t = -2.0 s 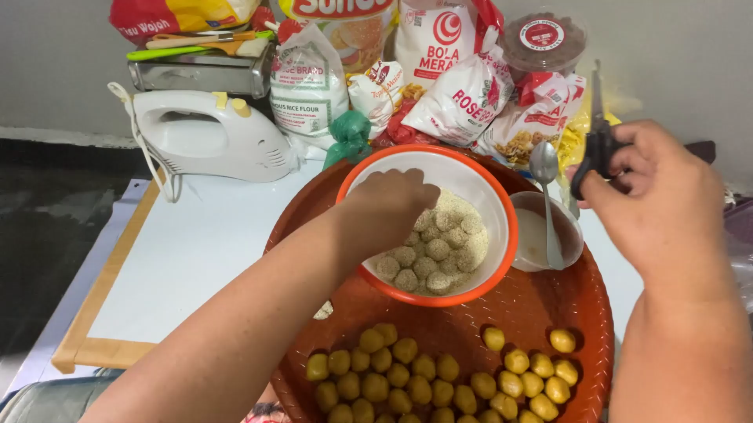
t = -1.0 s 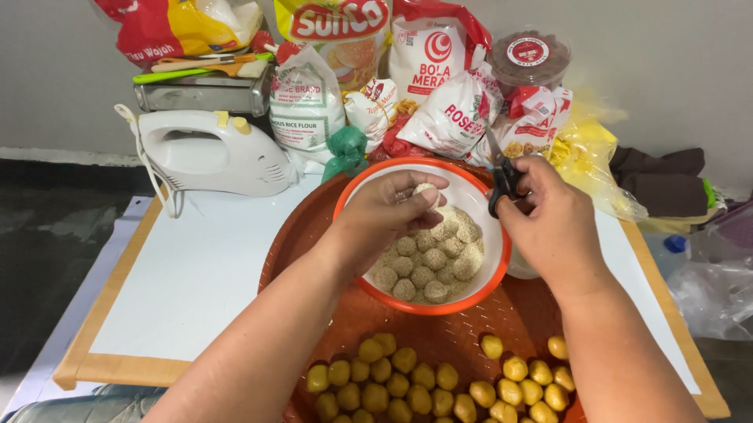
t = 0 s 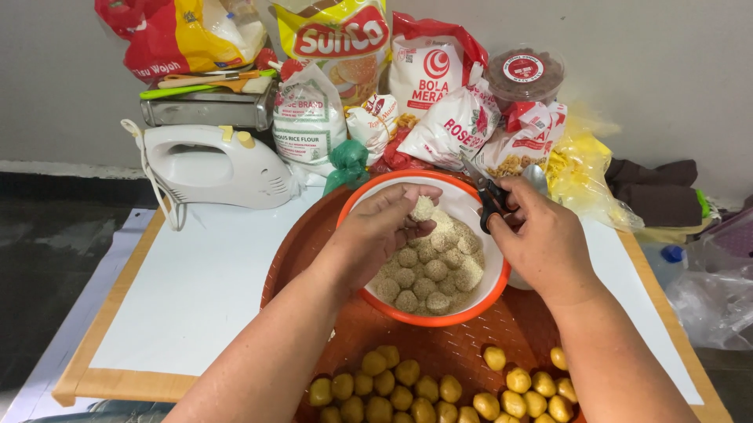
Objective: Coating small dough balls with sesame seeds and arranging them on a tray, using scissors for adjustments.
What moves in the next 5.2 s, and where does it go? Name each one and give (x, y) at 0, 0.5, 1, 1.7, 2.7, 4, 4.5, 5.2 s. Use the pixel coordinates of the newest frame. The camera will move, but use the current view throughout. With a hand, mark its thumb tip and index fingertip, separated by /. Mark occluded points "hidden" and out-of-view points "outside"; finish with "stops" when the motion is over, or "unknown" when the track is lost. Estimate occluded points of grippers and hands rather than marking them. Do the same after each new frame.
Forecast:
black-handled scissors: (485, 188) (486, 189) (486, 190) (486, 192) (485, 190) (481, 193) (479, 203) (447, 259)
sesame-coated dough ball: (421, 208) (420, 207) (419, 209) (417, 210) (416, 211) (423, 214) (421, 205) (411, 196)
left hand: (414, 194)/(439, 188) (409, 186)/(436, 183) (416, 195)/(438, 188) (411, 196)/(434, 190) (408, 193)/(429, 182) (422, 209)/(427, 198) (419, 204)/(427, 188) (403, 194)/(423, 182)
right hand: (497, 218)/(501, 188) (496, 219)/(501, 187) (496, 219)/(500, 188) (494, 220)/(498, 189) (494, 221)/(499, 189) (494, 225)/(497, 194) (470, 241)/(474, 209) (473, 286)/(436, 294)

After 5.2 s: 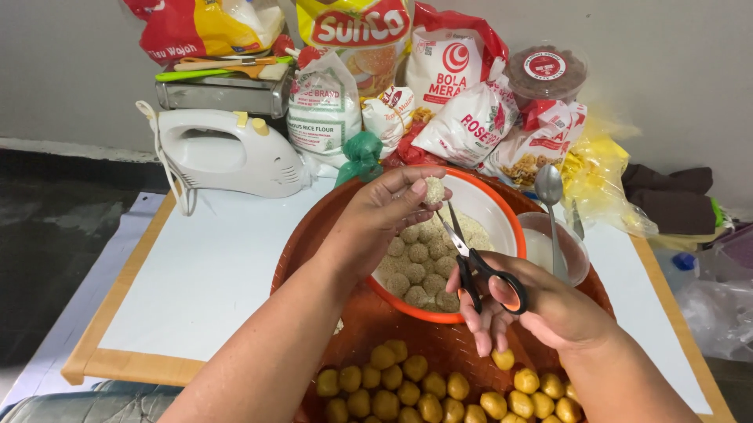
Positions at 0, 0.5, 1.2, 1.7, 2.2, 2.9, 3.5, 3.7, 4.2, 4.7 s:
left hand: (424, 187)/(444, 176) (435, 197)/(451, 185) (432, 198)/(448, 185) (430, 196)/(446, 182) (419, 188)/(430, 174) (431, 201)/(446, 183) (432, 202)/(447, 187) (431, 200)/(445, 185) (415, 185)/(429, 166) (421, 190)/(429, 166)
right hand: (494, 284)/(452, 291) (492, 282)/(453, 288) (489, 288)/(465, 292) (481, 298)/(463, 290) (506, 285)/(465, 289) (507, 284)/(462, 288) (500, 291)/(469, 293) (492, 291)/(468, 294) (500, 288)/(465, 291) (503, 283)/(466, 288)

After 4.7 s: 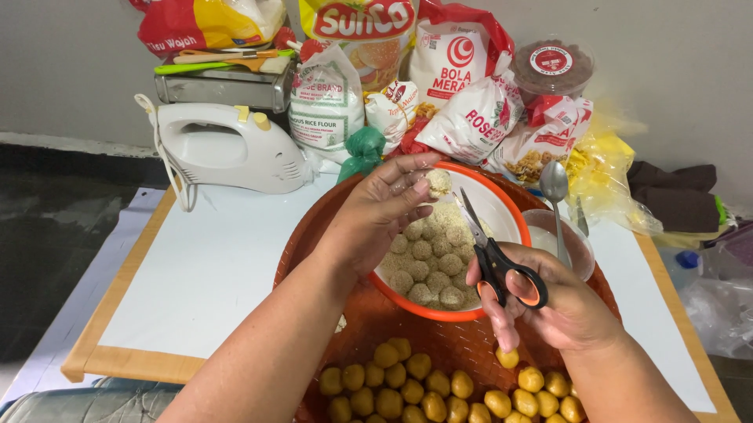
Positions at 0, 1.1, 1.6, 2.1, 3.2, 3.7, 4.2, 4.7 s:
black-handled scissors: (485, 244) (482, 249) (479, 248) (518, 229) (505, 221) stops
sesame-coated dough ball: (437, 182) (446, 200) (446, 196) (435, 187) (441, 199) (448, 217) (427, 215) (323, 249)
left hand: (426, 186)/(434, 161) (440, 202)/(451, 186) (438, 198)/(446, 183) (423, 182)/(435, 164) (447, 214)/(451, 185) (451, 231)/(452, 209) (436, 231)/(435, 207) (323, 262)/(327, 247)
right hand: (510, 281)/(471, 285) (508, 282)/(470, 289) (494, 288)/(474, 289) (506, 274)/(491, 248) (488, 256)/(509, 237) (488, 254)/(510, 240) stops

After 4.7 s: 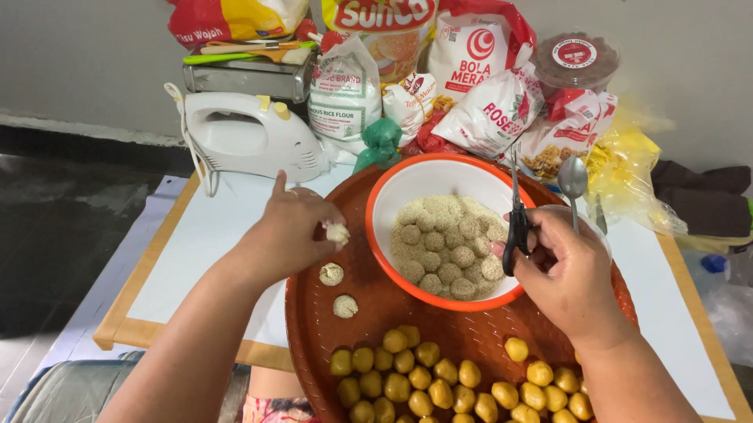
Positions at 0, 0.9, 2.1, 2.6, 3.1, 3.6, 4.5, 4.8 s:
left hand: (337, 249)/(342, 234) (365, 195)/(366, 187) (428, 216)/(450, 215) (450, 228)/(460, 231) (417, 223)/(431, 226) (398, 234)/(412, 231) (461, 186)/(465, 182) (455, 171)/(471, 174)

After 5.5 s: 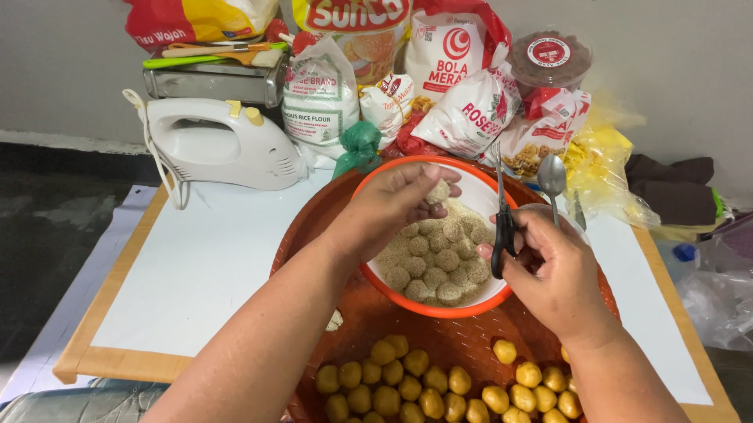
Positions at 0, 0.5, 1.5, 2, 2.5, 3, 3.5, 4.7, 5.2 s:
black-handled scissors: (504, 213) (502, 214) (500, 214) (499, 213) (499, 214) (499, 214) (488, 241) (482, 246) (483, 248)
sesame-coated dough ball: (437, 190) (443, 193) (439, 191) (447, 190) (440, 200) (446, 187) (440, 175) (454, 192) (451, 190)
left hand: (436, 173)/(458, 181) (438, 174)/(464, 181) (441, 182)/(456, 183) (435, 171)/(460, 172) (446, 191)/(448, 191) (443, 188)/(454, 170) (435, 180)/(444, 153) (451, 198)/(463, 176) (447, 198)/(460, 176)
right hand: (486, 250)/(507, 237) (486, 250)/(508, 238) (484, 250)/(508, 240) (483, 251)/(508, 241) (483, 250)/(510, 245) (482, 251)/(506, 242) (511, 278)/(471, 274) (507, 281)/(471, 282) (500, 282)/(478, 285)

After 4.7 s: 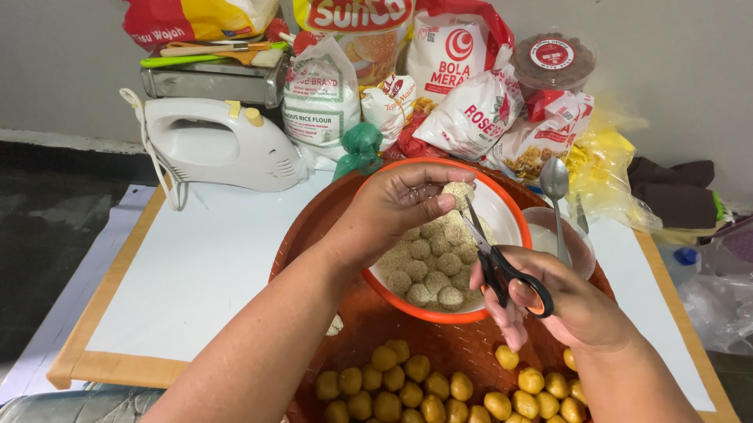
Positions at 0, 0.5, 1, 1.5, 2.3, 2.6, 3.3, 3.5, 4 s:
sesame-coated dough ball: (458, 195) (455, 193) (453, 188) (449, 182) (460, 194) (459, 193) (443, 175) (437, 169) (446, 181)
left hand: (455, 202)/(468, 179) (451, 201)/(464, 179) (447, 193)/(462, 169) (439, 186)/(447, 168) (449, 197)/(461, 181) (450, 197)/(462, 179) (429, 176)/(433, 162) (426, 172)/(435, 145) (434, 180)/(438, 163)

